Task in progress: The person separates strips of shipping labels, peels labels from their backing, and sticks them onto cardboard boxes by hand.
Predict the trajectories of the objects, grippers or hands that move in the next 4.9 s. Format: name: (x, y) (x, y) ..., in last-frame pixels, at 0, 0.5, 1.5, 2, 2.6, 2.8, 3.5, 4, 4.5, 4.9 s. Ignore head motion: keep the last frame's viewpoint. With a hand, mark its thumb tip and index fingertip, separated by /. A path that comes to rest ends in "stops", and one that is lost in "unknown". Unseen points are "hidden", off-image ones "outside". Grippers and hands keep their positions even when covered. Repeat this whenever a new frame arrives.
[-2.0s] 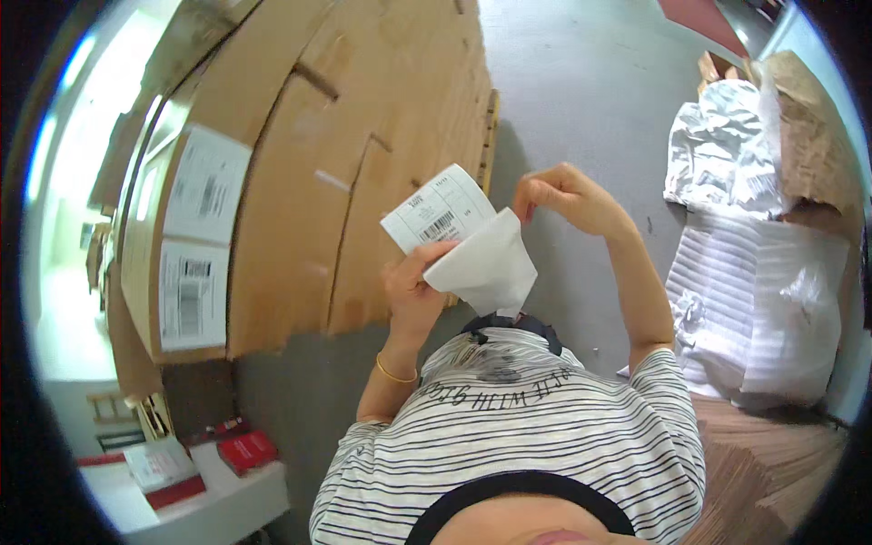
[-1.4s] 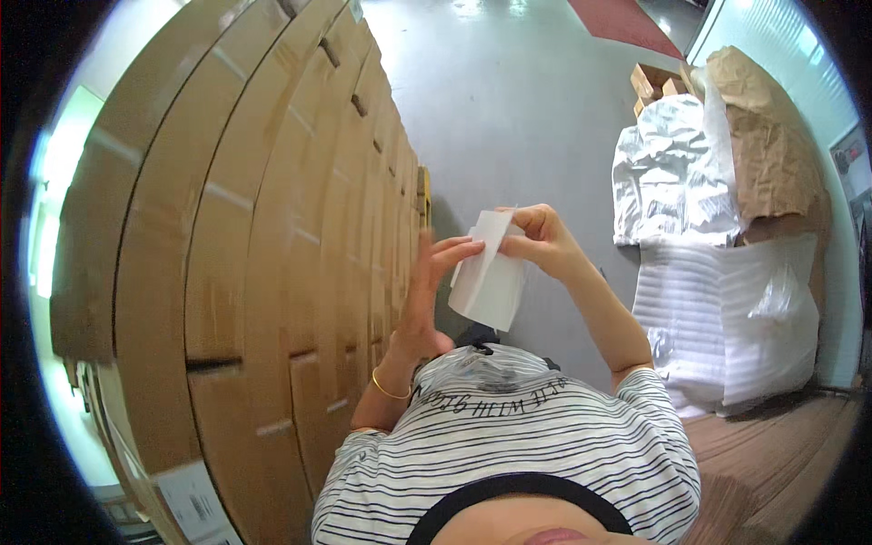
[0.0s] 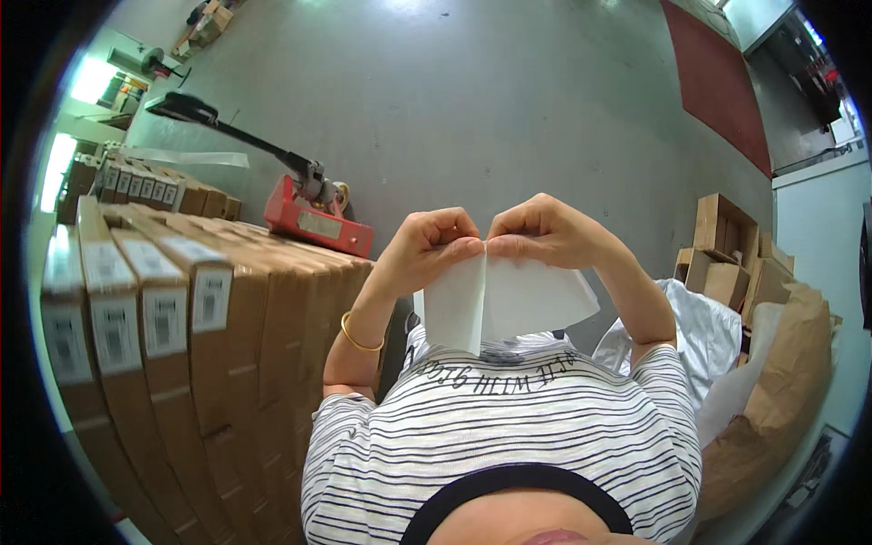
strip of small barcode labels: (454, 305) (400, 45) (249, 26) (207, 54) (136, 106) (118, 118) (107, 192) (111, 203) (90, 168) (109, 119)
short blank backing strip: (538, 297) (556, 21) outside (241, 11) (181, 65) (171, 75) (130, 126) (125, 144) (132, 126) (135, 87)
strip of FBA shipping labels: hidden hidden (97, 175) (97, 175) (97, 175) (97, 175) (97, 175) (102, 181) (100, 153) (121, 102)
long blank backing strip: hidden hidden (188, 188) (188, 188) (188, 188) (188, 188) (188, 188) (126, 150) (130, 135) (133, 92)
left hand: (480, 242)/(474, 246) (351, 17)/(352, 25) (230, 27)/(237, 38) (182, 68)/(191, 75) (127, 109)/(135, 113) (107, 126)/(113, 122) (79, 203)/(84, 201) (83, 217)/(86, 214) (78, 170)/(75, 175) (102, 122)/(104, 120)
right hand: (488, 252)/(494, 259) outside outside (228, 12)/(226, 13) (171, 70)/(171, 71) (161, 80)/(161, 82) (120, 138)/(120, 141) (116, 154)/(116, 160) (126, 137)/(127, 141) (129, 96)/(131, 97)

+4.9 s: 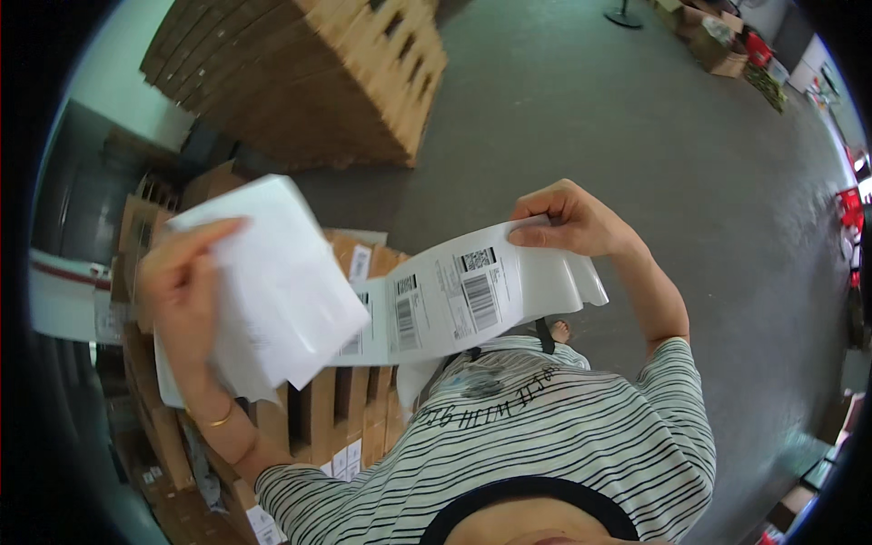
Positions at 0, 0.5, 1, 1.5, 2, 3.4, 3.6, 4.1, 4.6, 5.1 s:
strip of small barcode labels: (259, 307) (599, 119) (665, 19) outside outside outside outside outside outside outside
short blank backing strip: (579, 282) (725, 170) (728, 78) (732, 103) (809, 118) outside outside outside hidden hidden
strip of FBA shipping labels: (422, 302) (666, 151) (698, 41) (704, 3) outside outside outside outside outside outside
long blank backing strip: (542, 283) (702, 163) (719, 68) (729, 113) (739, 90) (737, 4) (722, 1) outside (727, 43) hidden
left hand: (206, 250)/(227, 218) (649, 117)/(651, 119) (707, 40)/(702, 43) outside outside outside outside outside outside outside
right hand: (515, 239)/(513, 240) (674, 112)/(670, 126) (715, 43)/(712, 53) (778, 126)/(785, 143) (808, 109)/(811, 116) outside outside outside (738, 47)/(738, 51) (717, 26)/(719, 30)

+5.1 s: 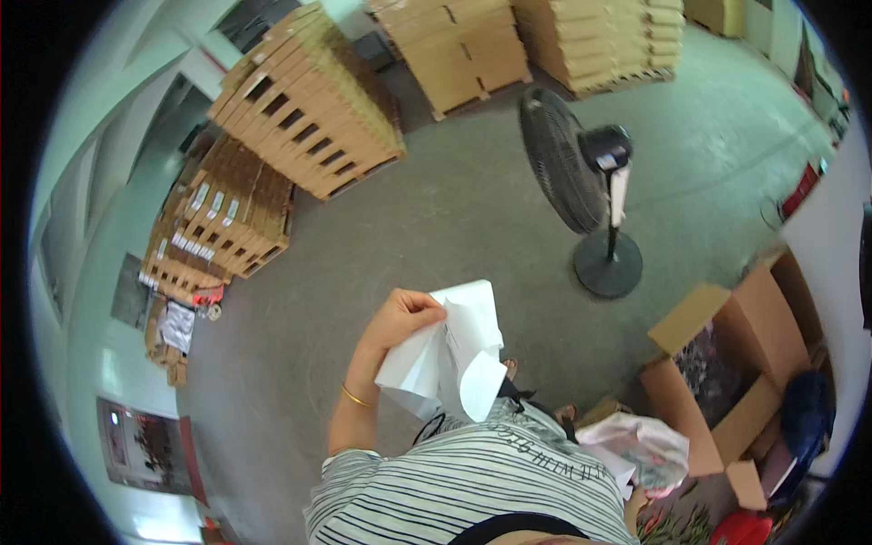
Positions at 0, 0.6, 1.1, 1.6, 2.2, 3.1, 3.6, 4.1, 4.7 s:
strip of small barcode labels: (420, 373) (327, 300) (315, 247) (325, 179) (319, 134) (353, 70) (361, 64) (359, 50) (372, 40)
strip of FBA shipping labels: (473, 334) (367, 263) (342, 217) (373, 132) (383, 107) (368, 67) (377, 53) (369, 47) (383, 37)
left hand: (435, 317)/(438, 320) (328, 261)/(333, 253) (321, 215)/(324, 210) (317, 160)/(323, 157) (314, 121)/(317, 122) (357, 61)/(358, 60) (365, 57)/(367, 59) (364, 56)/(358, 41) (375, 46)/(371, 33)
right hand: (642, 467)/(637, 471) (438, 248)/(443, 236) (340, 201)/(345, 211) (374, 121)/(374, 126) (383, 98)/(381, 100) (361, 65)/(364, 69) (375, 51)/(377, 55) (368, 43)/(370, 46) (382, 33)/(384, 37)

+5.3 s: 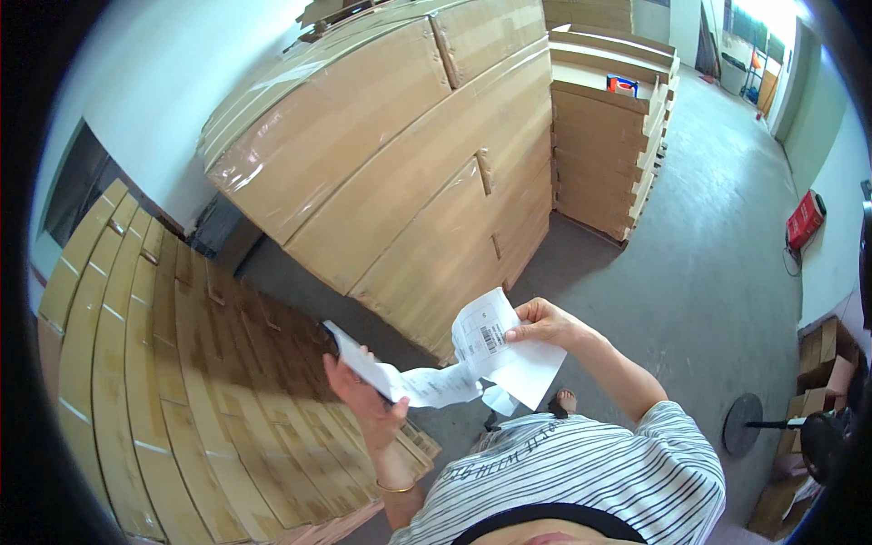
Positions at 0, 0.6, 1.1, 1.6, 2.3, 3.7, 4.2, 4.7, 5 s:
strip of small barcode labels: (409, 381) (460, 349) (513, 280) (541, 182) (565, 130) (585, 67) stops
strip of FBA shipping labels: (531, 371) (629, 335) (669, 265) (656, 171) (631, 101) (631, 116) (603, 91) (576, 107) (568, 122)
left hand: (410, 398)/(326, 356) (395, 327)/(399, 267) (491, 198)/(482, 169) (543, 94)/(545, 86) (602, 105)/(595, 107) (613, 103)/(614, 85) (585, 85)/(579, 75) (531, 103)/(517, 77) (516, 144)/(504, 126)
right hand: (506, 336)/(499, 336) (627, 295)/(616, 297) (666, 231)/(659, 234) (656, 148)/(651, 149) (627, 88)/(614, 92) (622, 106)/(615, 103) (614, 82)/(593, 91) (613, 115)/(608, 120) (606, 107)/(600, 112)

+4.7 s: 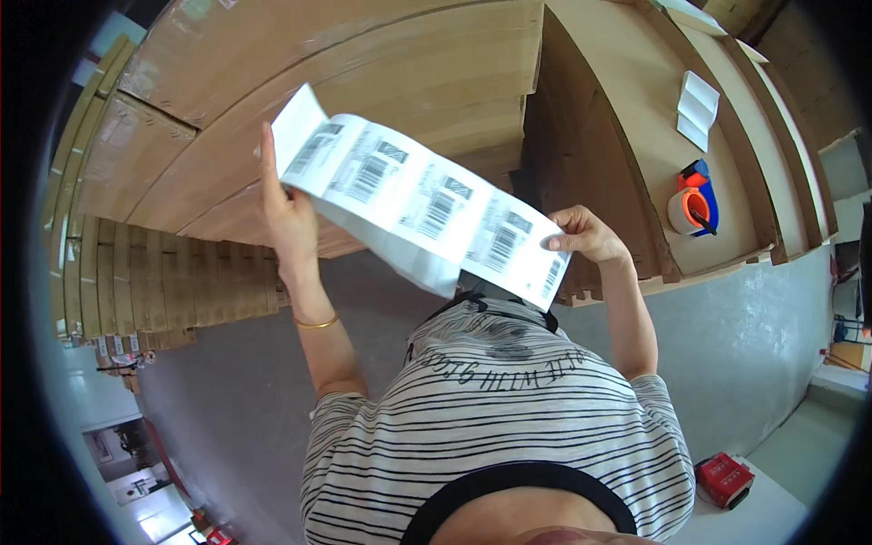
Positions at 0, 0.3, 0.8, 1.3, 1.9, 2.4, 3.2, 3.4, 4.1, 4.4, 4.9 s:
strip of FBA shipping labels: (416, 204) (390, 212) (382, 231) (370, 242) (334, 218) (389, 207) (422, 228) (411, 246) (404, 250) (432, 212) (461, 153)
left hand: (297, 171)/(264, 131) (268, 213)/(264, 182) (288, 227)/(283, 193) (289, 263)/(283, 232) (237, 259)/(227, 248) (277, 226)/(267, 213) (418, 236)/(388, 214) (403, 253)/(382, 232) (392, 257)/(377, 237) (409, 220)/(396, 203) (418, 158)/(417, 146)
right hand: (546, 246)/(536, 240) (554, 224)/(542, 216) (506, 257)/(495, 253) (477, 237)/(470, 235) (414, 179)/(385, 165) (402, 174)/(364, 158) (440, 201)/(391, 181) (429, 224)/(389, 204) (434, 237)/(402, 201) (458, 187)/(442, 170) (480, 107)/(468, 92)

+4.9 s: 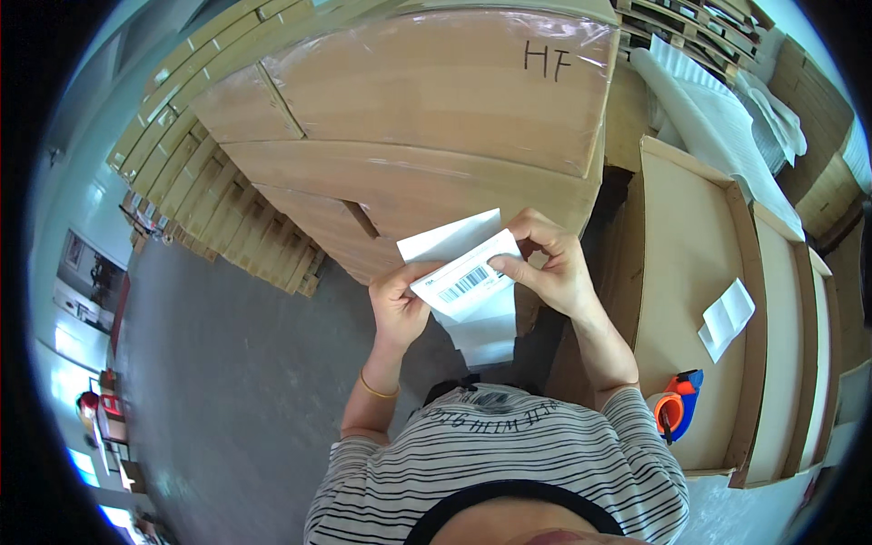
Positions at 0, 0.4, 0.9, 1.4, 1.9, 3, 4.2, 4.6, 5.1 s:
strip of FBA shipping labels: (467, 289) (465, 263) (432, 243) (471, 252) (482, 219) (528, 244) (485, 253) (484, 250) (496, 248)
single FBA shipping label: (463, 279) (473, 251) (592, 261) (535, 88) (529, 76) (529, 68) stops
left hand: (439, 274)/(443, 264) (452, 251)/(451, 234) (404, 227)/(413, 210) (472, 218)/(490, 222) (492, 182)/(507, 186) (567, 212)/(579, 220) (473, 269)/(483, 248) (476, 243)/(479, 225) (479, 246)/(479, 234)
right hand: (496, 264)/(497, 246) (515, 229)/(513, 215) (655, 227)/(663, 202) (573, 103)/(613, 84) (565, 91)/(604, 73) (624, 153)/(649, 115) (511, 241)/(528, 224) (523, 262)/(547, 226) (539, 239)/(544, 226)

